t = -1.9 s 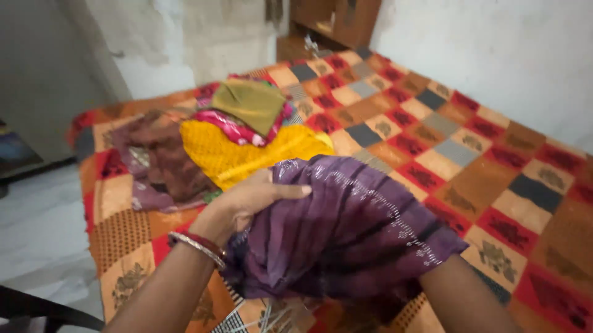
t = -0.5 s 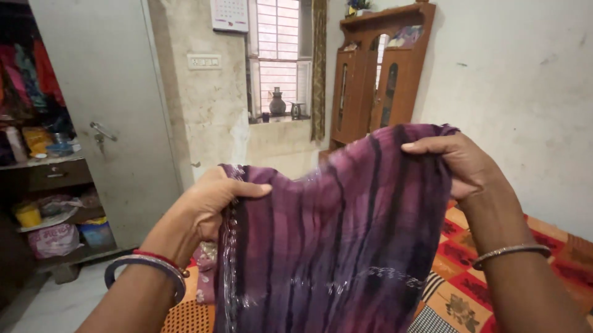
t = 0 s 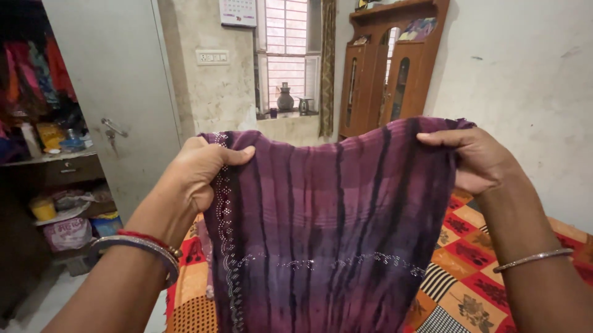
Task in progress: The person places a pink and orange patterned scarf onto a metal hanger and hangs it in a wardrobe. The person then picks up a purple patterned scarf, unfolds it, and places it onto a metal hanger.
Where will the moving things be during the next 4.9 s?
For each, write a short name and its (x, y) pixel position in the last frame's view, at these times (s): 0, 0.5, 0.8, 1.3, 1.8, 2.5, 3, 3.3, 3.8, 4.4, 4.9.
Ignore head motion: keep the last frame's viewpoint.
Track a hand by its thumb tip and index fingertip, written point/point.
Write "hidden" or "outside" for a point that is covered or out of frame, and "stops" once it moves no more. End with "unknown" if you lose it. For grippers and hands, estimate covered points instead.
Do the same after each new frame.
purple patterned scarf: (324, 245) (281, 258) (273, 216) outside outside outside outside outside outside outside outside
left hand: (252, 149)/(250, 149) (230, 157)/(225, 155) (222, 127)/(220, 123) outside outside outside outside outside outside outside outside
right hand: (424, 135)/(410, 129) (347, 151)/(341, 147) (344, 132)/(338, 127) outside outside outside outside outside outside outside outside

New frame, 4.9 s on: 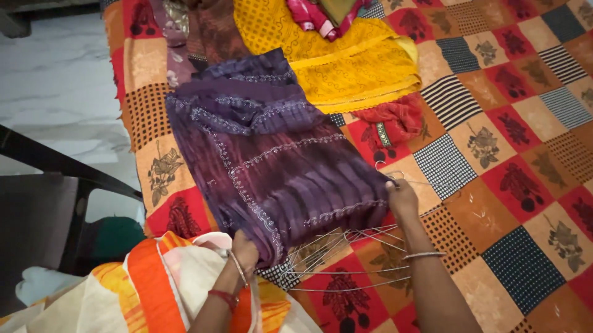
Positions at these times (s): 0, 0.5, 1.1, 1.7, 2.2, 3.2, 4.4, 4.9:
left hand: (265, 235)/(269, 224) (262, 237)/(273, 222) (281, 229)/(282, 225) (275, 226)/(272, 227) (267, 232)/(266, 232) (271, 234)/(244, 194) unknown
right hand: (387, 183)/(390, 186) (384, 185)/(389, 185) (280, 226)/(287, 216) (282, 226)/(286, 215) (277, 221)/(274, 216) (356, 204)/(360, 198) unknown

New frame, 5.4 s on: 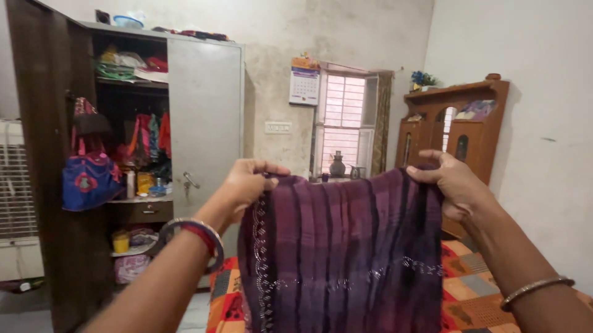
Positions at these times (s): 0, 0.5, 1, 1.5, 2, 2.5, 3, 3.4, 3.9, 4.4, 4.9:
purple patterned scarf: (343, 264) (333, 275) (320, 283) (323, 293) (325, 296) (360, 295) (360, 313) (340, 318) (330, 321) outside (331, 286)
left hand: (278, 182)/(288, 172) (274, 165)/(283, 160) (274, 159)/(284, 153) (280, 164)/(290, 157) (284, 164)/(295, 157) (301, 178)/(311, 170) (292, 205)/(304, 194) (288, 206)/(301, 195) (279, 207)/(290, 196) (276, 225)/(286, 219) (279, 201)/(286, 187)
right hand: (413, 167)/(416, 154) (423, 192)/(408, 180) (425, 206)/(411, 198) (404, 219)/(394, 214) (419, 218)/(407, 209) (468, 186)/(453, 177) (457, 193)/(442, 185) (443, 213)/(433, 204) (421, 227)/(411, 217) (406, 234)/(399, 224) (426, 244)/(425, 230)

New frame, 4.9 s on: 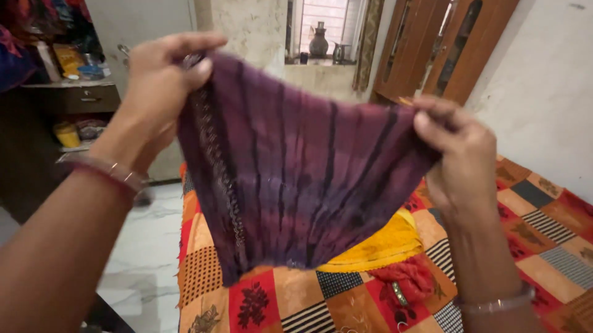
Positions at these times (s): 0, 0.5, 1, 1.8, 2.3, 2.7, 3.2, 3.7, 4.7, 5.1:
purple patterned scarf: (296, 176) (282, 320) (276, 329) outside outside outside outside (272, 327) stops
left hand: (213, 65)/(223, 40) (218, 331)/(229, 319) outside outside outside outside outside outside outside outside
right hand: (422, 121)/(423, 103) outside/(349, 326) outside outside outside outside outside outside outside outside

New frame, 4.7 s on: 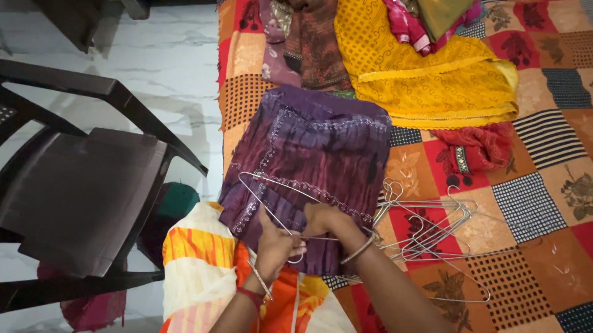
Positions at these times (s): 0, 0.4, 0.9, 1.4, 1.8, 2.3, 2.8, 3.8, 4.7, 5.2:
purple patterned scarf: (309, 176) (312, 176) (314, 177) (313, 174) (321, 176) (322, 170) (318, 159) (313, 155) (327, 121) (423, 52)
metal wire hanger: (304, 216) (305, 217) (303, 228) (303, 232) (306, 232) (304, 234) (305, 202) (300, 199) (335, 31) hidden
left hand: (299, 240)/(263, 208) (300, 244)/(294, 224) (295, 254)/(293, 249) (273, 215)/(283, 211) (261, 207)/(271, 201) (265, 192)/(274, 180) (296, 172)/(299, 167) (254, 208)/(254, 191) (272, 93)/(231, 10) outside
right hand: (307, 237)/(316, 220) (299, 235)/(300, 217) (306, 214)/(314, 204) (304, 245)/(308, 218) (343, 242)/(346, 227) (343, 233)/(343, 222) (350, 172)/(343, 159) (279, 222)/(283, 205) outside/(320, 26) unknown

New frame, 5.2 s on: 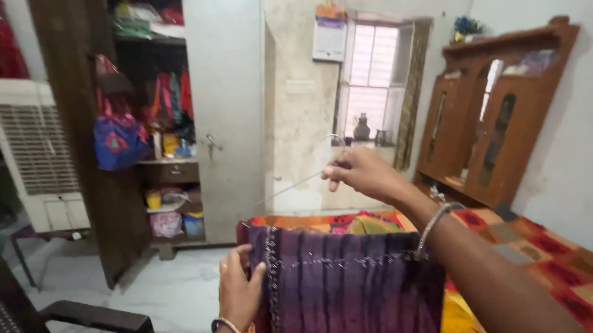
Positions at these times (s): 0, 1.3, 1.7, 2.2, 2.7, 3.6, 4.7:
purple patterned scarf: (345, 285) (324, 276) (321, 278) (316, 275) (316, 274) (320, 272) (330, 298)
metal wire hanger: (335, 202) (325, 189) (326, 190) (324, 192) (323, 190) (328, 188) (331, 188)
left hand: (262, 264)/(250, 247) (290, 324)/(291, 276) (300, 305)/(303, 274) (262, 305)/(271, 278) (303, 319)/(282, 271) (283, 313)/(278, 282) (313, 292)/(309, 281)
right hand: (327, 172)/(328, 180) (325, 137)/(327, 136) (329, 136)/(333, 134) (326, 138)/(335, 130) (328, 135)/(332, 130) (332, 132)/(336, 129) (336, 133)/(340, 131)

